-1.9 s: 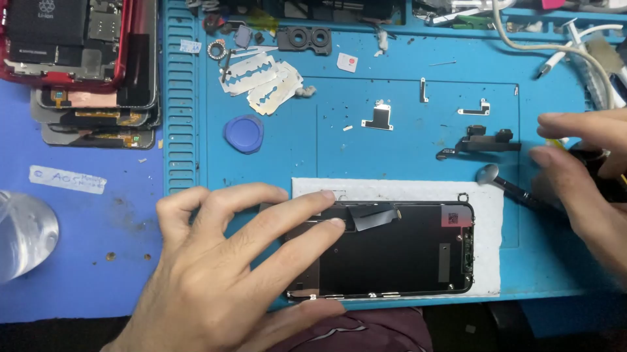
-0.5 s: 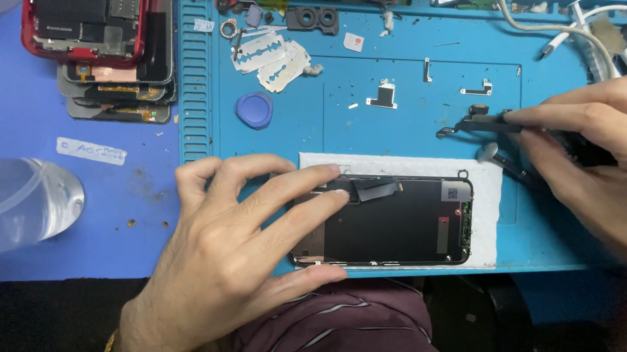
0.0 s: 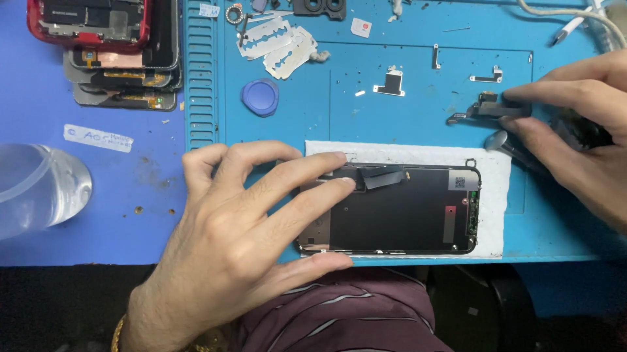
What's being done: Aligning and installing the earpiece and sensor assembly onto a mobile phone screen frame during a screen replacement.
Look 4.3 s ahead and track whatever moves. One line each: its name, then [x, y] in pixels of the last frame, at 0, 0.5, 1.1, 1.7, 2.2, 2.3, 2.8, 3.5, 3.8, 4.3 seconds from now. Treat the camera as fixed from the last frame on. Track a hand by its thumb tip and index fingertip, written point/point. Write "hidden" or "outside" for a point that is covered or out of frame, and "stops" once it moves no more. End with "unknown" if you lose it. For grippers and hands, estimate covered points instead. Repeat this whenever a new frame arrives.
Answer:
black earpiece and sensor flex assembly: [493, 110] [491, 115] [546, 162] [471, 193] [483, 183] [485, 176] [493, 187] [492, 194] [489, 188] [498, 194]
left hand: [357, 251]/[343, 187] [359, 255]/[345, 187] [361, 266]/[345, 178] [494, 285]/[491, 186] [483, 208]/[492, 143] [478, 206]/[489, 142] [468, 198]/[473, 165] [463, 188]/[461, 166] [462, 192]/[460, 164] [447, 188]/[452, 158]
right hand: [521, 127]/[516, 86] [524, 130]/[506, 113] [547, 168]/[557, 165] [506, 246]/[501, 226] [493, 211]/[515, 210] [498, 204]/[530, 190] [493, 210]/[533, 186] [520, 230]/[537, 197] [539, 218]/[543, 200] [537, 222]/[534, 195]

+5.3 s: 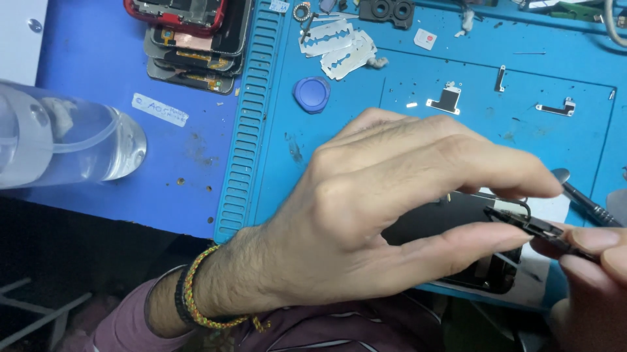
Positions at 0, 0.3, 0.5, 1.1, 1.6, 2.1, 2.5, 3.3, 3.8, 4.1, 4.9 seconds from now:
black earpiece and sensor flex assembly: [541, 232] [555, 239] [558, 242] [563, 239] [591, 195] [626, 185] [615, 180] [579, 220] [583, 233] [589, 243] [548, 242]
left hand: [514, 211]/[521, 174] [514, 224]/[520, 183] [511, 228]/[517, 188] [496, 227]/[506, 183] [571, 275]/[610, 245] outside [608, 237]/outside [576, 271]/outside [577, 262]/[599, 235] [574, 273]/[593, 240] [597, 284]/[598, 216]
right hand: [585, 250]/[572, 264] [583, 254]/[568, 242] [594, 267]/[576, 250] [592, 264]/[573, 247] outside outside [588, 225]/outside [568, 258]/[588, 244] [553, 241]/outside [560, 247]/outside [542, 263]/[601, 245]

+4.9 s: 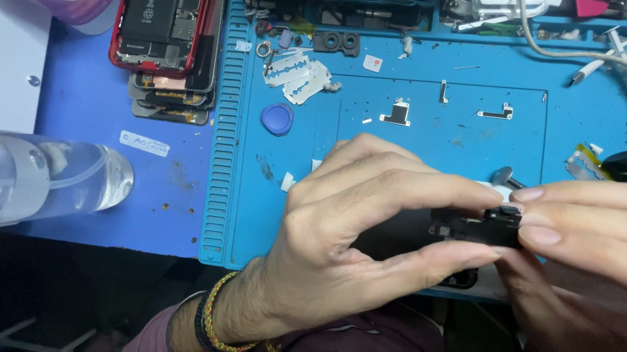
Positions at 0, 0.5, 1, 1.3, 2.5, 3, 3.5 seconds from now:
black earpiece and sensor flex assembly: [481, 228] [480, 225] [485, 226] [487, 225] [483, 221] [490, 223] [495, 228]
left hand: [497, 254]/[485, 197] [481, 238]/[482, 202] [483, 249]/[484, 193] [488, 251]/[485, 192] [481, 236]/[483, 187] [477, 226]/[490, 196] [479, 231]/[484, 216]
right hand: [497, 250]/[537, 228] [496, 240]/[535, 228] [521, 243]/[535, 219] [518, 245]/[537, 219] [509, 245]/[539, 218] [501, 254]/[539, 217] [499, 257]/[545, 229]

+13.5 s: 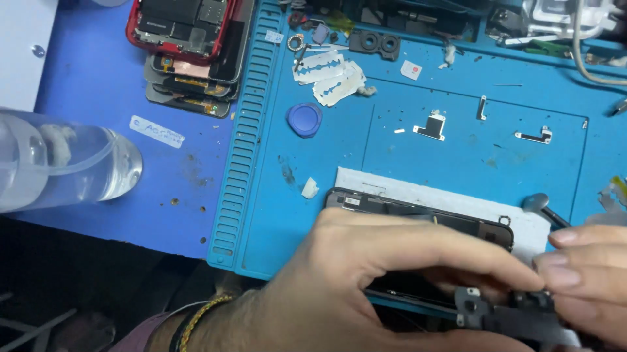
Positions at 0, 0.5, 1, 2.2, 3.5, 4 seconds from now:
black earpiece and sensor flex assembly: [514, 318] [467, 307] [459, 273] [558, 52] [506, 119] [507, 117]
left hand: [488, 290]/[522, 266] [417, 252]/[436, 224] [445, 286]/[469, 250] [575, 93]/outside [511, 108]/[521, 41] [499, 104]/[513, 56]
right hand: [563, 342]/[546, 296] [526, 329]/[529, 315] [483, 296]/[500, 260] [563, 87]/[593, 46] [524, 160]/[543, 116] [507, 161]/[543, 115]

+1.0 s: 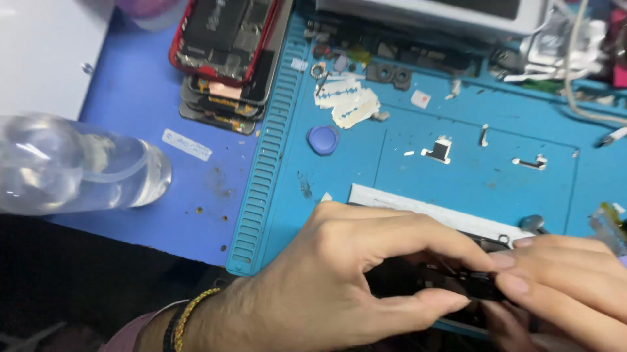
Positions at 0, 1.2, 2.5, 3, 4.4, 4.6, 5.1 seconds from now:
black earpiece and sensor flex assembly: [474, 285] [567, 97] [516, 146] [516, 144] [523, 158] [523, 161] [520, 169]
left hand: [466, 295]/[490, 262] [583, 134]/outside [525, 139]/[534, 84] [513, 135]/[526, 96] [515, 145]/[526, 123] [514, 143]/[528, 127] [521, 141]/[537, 131]
right hand: [492, 309]/[509, 274] [568, 123]/[594, 92] [529, 182]/[546, 143] [514, 183]/[547, 143] [528, 179]/[537, 153] [529, 180]/[536, 156] [535, 190]/[545, 171]

